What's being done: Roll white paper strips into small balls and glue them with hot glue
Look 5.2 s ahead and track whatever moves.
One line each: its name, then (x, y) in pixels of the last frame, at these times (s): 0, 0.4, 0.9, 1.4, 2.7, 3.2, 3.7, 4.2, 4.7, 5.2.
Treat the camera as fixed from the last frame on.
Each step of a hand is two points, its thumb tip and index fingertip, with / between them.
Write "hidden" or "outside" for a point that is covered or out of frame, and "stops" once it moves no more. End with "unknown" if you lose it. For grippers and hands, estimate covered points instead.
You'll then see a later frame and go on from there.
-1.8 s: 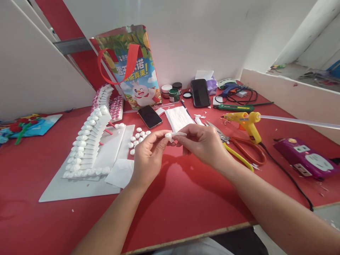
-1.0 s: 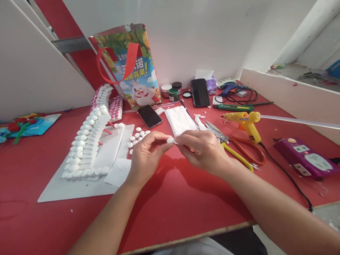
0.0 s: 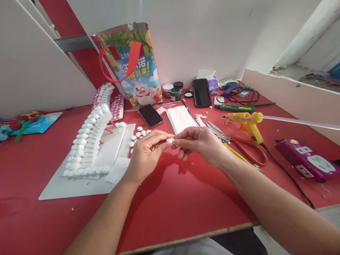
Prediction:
white rolled paper ball: (170, 141) (171, 139) (172, 142) (170, 140) (172, 143) (174, 144) (176, 146) (173, 141) (167, 138) (166, 136)
yellow hot glue gun: (250, 122) (250, 122) (250, 122) (250, 122) (250, 122) (250, 122) (250, 122) (250, 122) (250, 122) (272, 113)
left hand: (172, 141)/(178, 139) (175, 140)/(177, 136) (174, 142)/(178, 136) (173, 141)/(170, 138) (178, 144)/(173, 145) (177, 145)/(176, 147) (178, 146)/(179, 149) (178, 143)/(172, 144) (172, 139)/(165, 139) (168, 137)/(164, 138)
right hand: (170, 142)/(177, 144) (178, 141)/(180, 146) (180, 145)/(179, 148) (176, 146)/(175, 145) (173, 141)/(178, 143) (172, 144)/(180, 144) (174, 146)/(181, 145) (183, 129)/(187, 139) (225, 141)/(245, 152) (259, 123)/(267, 130)

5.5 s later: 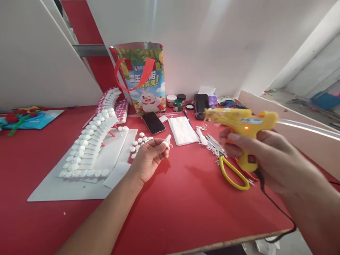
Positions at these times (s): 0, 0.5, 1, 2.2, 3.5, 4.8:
yellow hot glue gun: (246, 127) (196, 144) (199, 145) (203, 144) (208, 141) (201, 144)
left hand: (170, 144)/(166, 145) (164, 139)/(161, 142) (166, 141)/(163, 144) (163, 139)/(160, 143) (166, 142)/(162, 145) (169, 144)/(164, 142)
right hand: (227, 134)/(227, 140) (187, 151)/(189, 164) (188, 152)/(191, 164) (191, 149)/(197, 162) (195, 145)/(202, 157) (191, 149)/(202, 161)

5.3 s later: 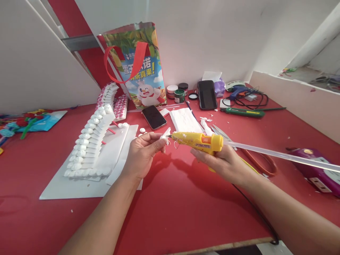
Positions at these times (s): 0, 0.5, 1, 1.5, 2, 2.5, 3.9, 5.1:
white rolled paper ball: (165, 137) (165, 138) (166, 138) (167, 140) (170, 143) (171, 143) (172, 146) (171, 146)
yellow hot glue gun: (203, 143) (212, 139) (205, 139) (223, 126) (257, 127) stops
left hand: (168, 139)/(164, 138) (169, 139)/(163, 138) (171, 141)/(165, 138) (172, 142)/(166, 139) (175, 145)/(170, 141) (175, 145)/(171, 142) (178, 149)/(174, 146) (179, 149)/(172, 148)
right hand: (192, 150)/(200, 158) (198, 145)/(205, 156) (194, 145)/(209, 157) (209, 133)/(218, 145) (241, 133)/(256, 143) (269, 156)/(263, 147) (184, 144)/(179, 147) (185, 151)/(174, 154)

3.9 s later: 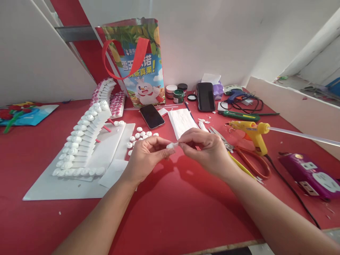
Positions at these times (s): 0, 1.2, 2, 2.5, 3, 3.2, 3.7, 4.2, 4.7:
left hand: (176, 150)/(172, 147) (177, 150)/(170, 149) (176, 146)/(168, 149) (175, 147)/(171, 147) (168, 141)/(170, 140) (169, 144)/(169, 142) (171, 142)/(171, 145) (176, 145)/(174, 151) (175, 146)/(173, 150)
right hand: (183, 145)/(177, 148) (184, 153)/(172, 155) (183, 155)/(169, 151) (183, 155)/(169, 151) (179, 156)/(171, 150) (178, 157)/(171, 151) (183, 149)/(173, 139) (181, 149)/(172, 149) (183, 155)/(174, 155)

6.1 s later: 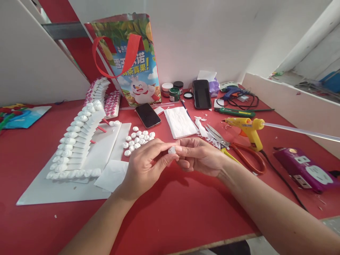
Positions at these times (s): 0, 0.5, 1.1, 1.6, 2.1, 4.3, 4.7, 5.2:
white rolled paper ball: (172, 150) (167, 144) (170, 143) (168, 142) (163, 139) (158, 136) (159, 135) (161, 139)
yellow hot glue gun: (250, 127) (250, 127) (250, 127) (250, 127) hidden hidden (211, 136) (250, 127)
left hand: (177, 156)/(179, 147) (173, 148)/(170, 145) (173, 145)/(174, 140) (169, 144)/(169, 141) (163, 139)/(164, 137) (161, 135)/(159, 134) (161, 135)/(160, 134) (163, 138)/(162, 136)
right hand: (174, 149)/(177, 155) (175, 149)/(169, 147) (178, 143)/(173, 145) (205, 152)/(210, 160) unknown

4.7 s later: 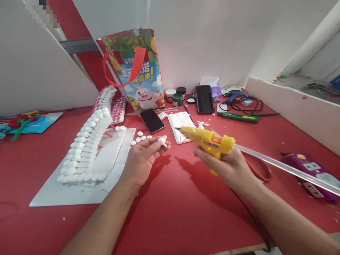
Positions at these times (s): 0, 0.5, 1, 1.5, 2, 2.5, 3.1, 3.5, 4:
white rolled paper ball: (162, 140) (164, 144) (160, 141) (161, 141) (165, 143) (167, 146) (166, 146) (172, 147) (172, 148)
yellow hot glue gun: (212, 143) (253, 132) stops
left hand: (164, 140)/(163, 139) (167, 143)/(165, 141) (162, 142)/(162, 141) (164, 143)/(161, 140) (168, 143)/(166, 142) (169, 146)/(169, 143) (170, 150)/(169, 143) (175, 151)/(176, 146) (173, 150)/(174, 146)
right hand: (197, 151)/(201, 158) (237, 136)/(254, 146) unknown

